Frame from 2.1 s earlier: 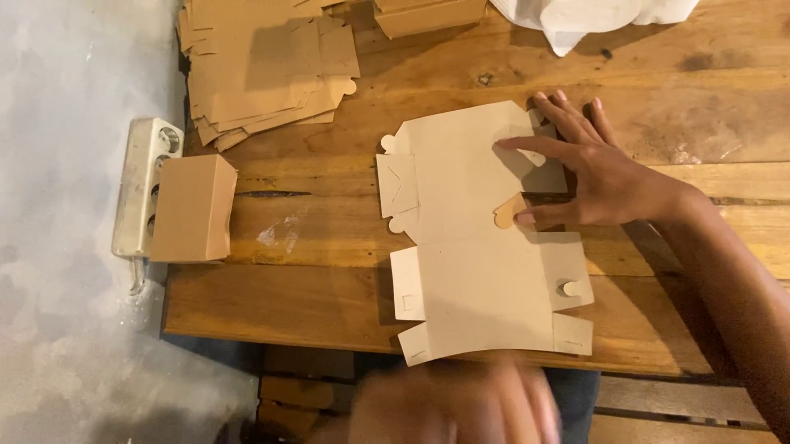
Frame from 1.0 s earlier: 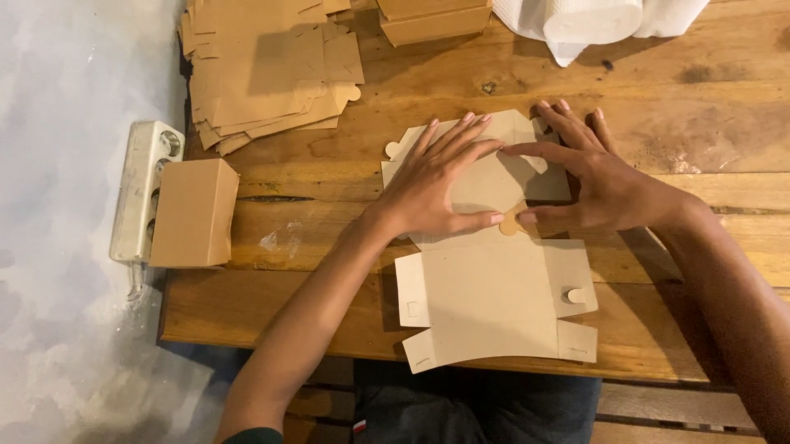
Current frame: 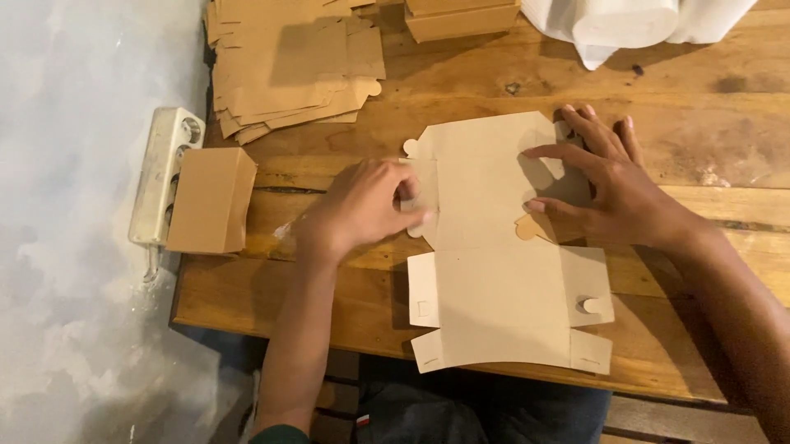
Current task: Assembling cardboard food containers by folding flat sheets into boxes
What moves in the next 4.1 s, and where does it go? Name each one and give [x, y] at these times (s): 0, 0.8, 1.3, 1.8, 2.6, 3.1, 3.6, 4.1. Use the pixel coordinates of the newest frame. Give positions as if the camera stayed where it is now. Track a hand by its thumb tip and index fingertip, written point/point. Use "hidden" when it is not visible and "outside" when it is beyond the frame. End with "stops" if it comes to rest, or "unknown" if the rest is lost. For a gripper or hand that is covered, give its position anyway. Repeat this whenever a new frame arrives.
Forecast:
die-cut cardboard box sheet: [500, 244] [498, 247] [498, 251] [502, 252] [494, 245] [491, 245] [498, 229] [516, 221]
left hand: [430, 214]/[411, 209] [405, 234]/[404, 229] [403, 245]/[402, 239] [406, 238]/[406, 239] [412, 208]/[410, 203] [418, 205]/[407, 198] [428, 225]/[407, 202] [451, 224]/[406, 193]
right hand: [537, 209]/[526, 162] [547, 231]/[522, 163] [543, 220]/[521, 164] [523, 206]/[506, 169] [417, 247]/[430, 251] [432, 253]/[444, 230] [467, 229]/[487, 235] [491, 221]/[483, 214]

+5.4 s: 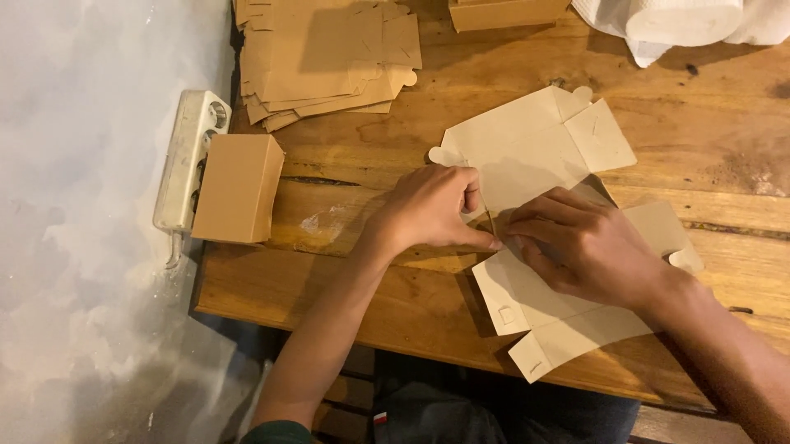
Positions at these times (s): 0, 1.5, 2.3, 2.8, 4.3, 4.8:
left hand: [497, 250]/[470, 211] [496, 229]/[474, 209] [501, 248]/[471, 205] [493, 233]/[473, 208] [491, 217]/[474, 205] [499, 247]/[472, 207]
right hand: [517, 236]/[506, 234] [516, 219]/[510, 171] [514, 220]/[510, 173] [516, 220]/[509, 173] [515, 221]/[509, 174] [515, 221]/[507, 183]

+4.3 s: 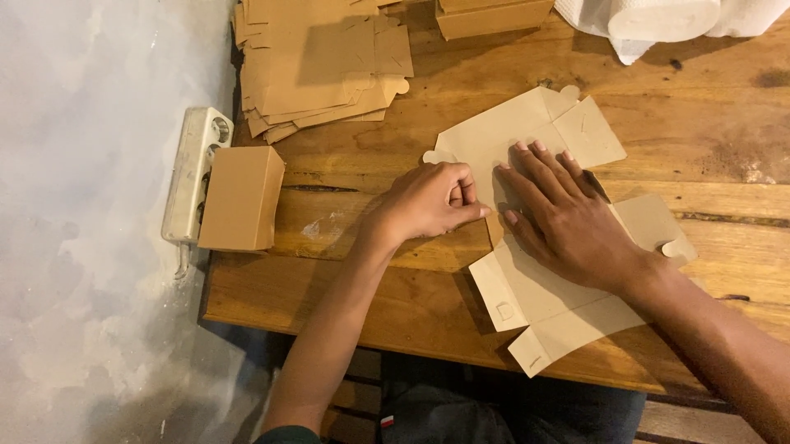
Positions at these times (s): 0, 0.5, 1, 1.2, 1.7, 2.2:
die-cut cardboard box sheet: [549, 227] [550, 227] [556, 227] [554, 228] [557, 214] [555, 105]
left hand: [484, 216]/[468, 205] [493, 243]/[466, 207] [488, 213]/[468, 206] [484, 243]/[492, 214] [489, 182]/[489, 168] [464, 151]/[458, 150]
right hand: [508, 219]/[500, 173] [507, 219]/[499, 182] [642, 161]/[593, 145] [622, 184]/[583, 181] [626, 211]/[593, 178] [659, 167]/[676, 176]

